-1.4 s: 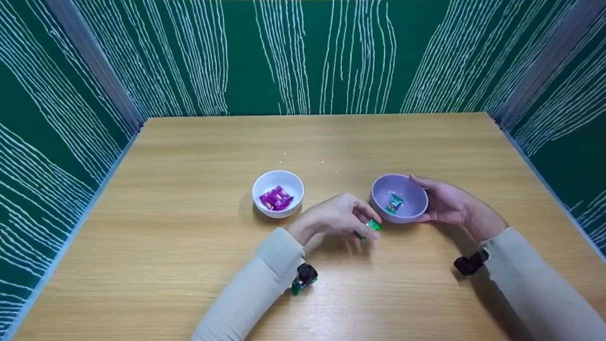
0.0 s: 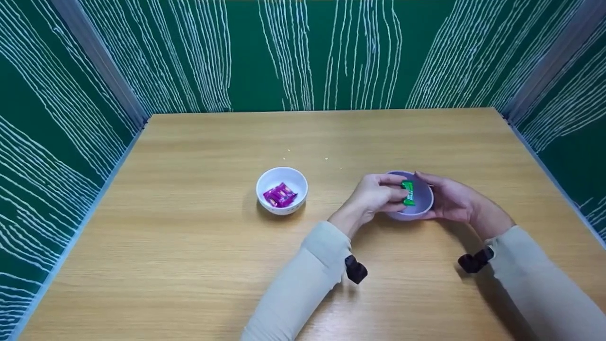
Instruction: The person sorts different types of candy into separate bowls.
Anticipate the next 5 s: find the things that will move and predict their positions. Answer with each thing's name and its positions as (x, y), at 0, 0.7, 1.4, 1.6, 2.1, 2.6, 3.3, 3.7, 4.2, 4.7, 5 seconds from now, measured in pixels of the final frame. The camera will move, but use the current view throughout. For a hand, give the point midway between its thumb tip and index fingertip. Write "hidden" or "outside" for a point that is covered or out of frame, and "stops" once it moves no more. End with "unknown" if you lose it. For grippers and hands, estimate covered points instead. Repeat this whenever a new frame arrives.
green wrapped candy: (306, 280) (306, 280) (306, 280) (306, 280) (305, 279) (306, 278) (325, 268) (347, 257) (373, 236) (387, 207) (396, 190)
left hand: (422, 186) (424, 195) (339, 253) (332, 270) (328, 274) (328, 275) (345, 267) (364, 259) (388, 231) (403, 201) (408, 189)

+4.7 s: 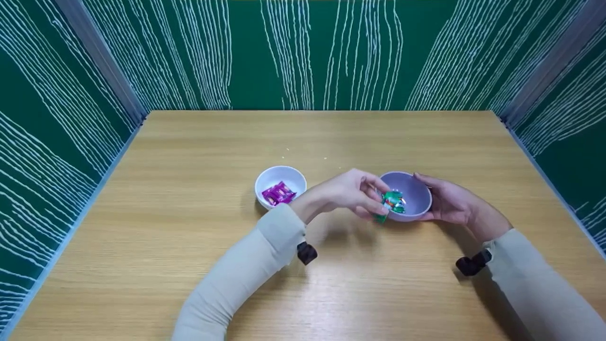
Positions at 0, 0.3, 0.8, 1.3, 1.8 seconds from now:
green wrapped candy: (386, 207) (395, 191) (414, 182) (415, 185) (410, 193)
left hand: (401, 202) (407, 189) (427, 181) (428, 183) (423, 189)

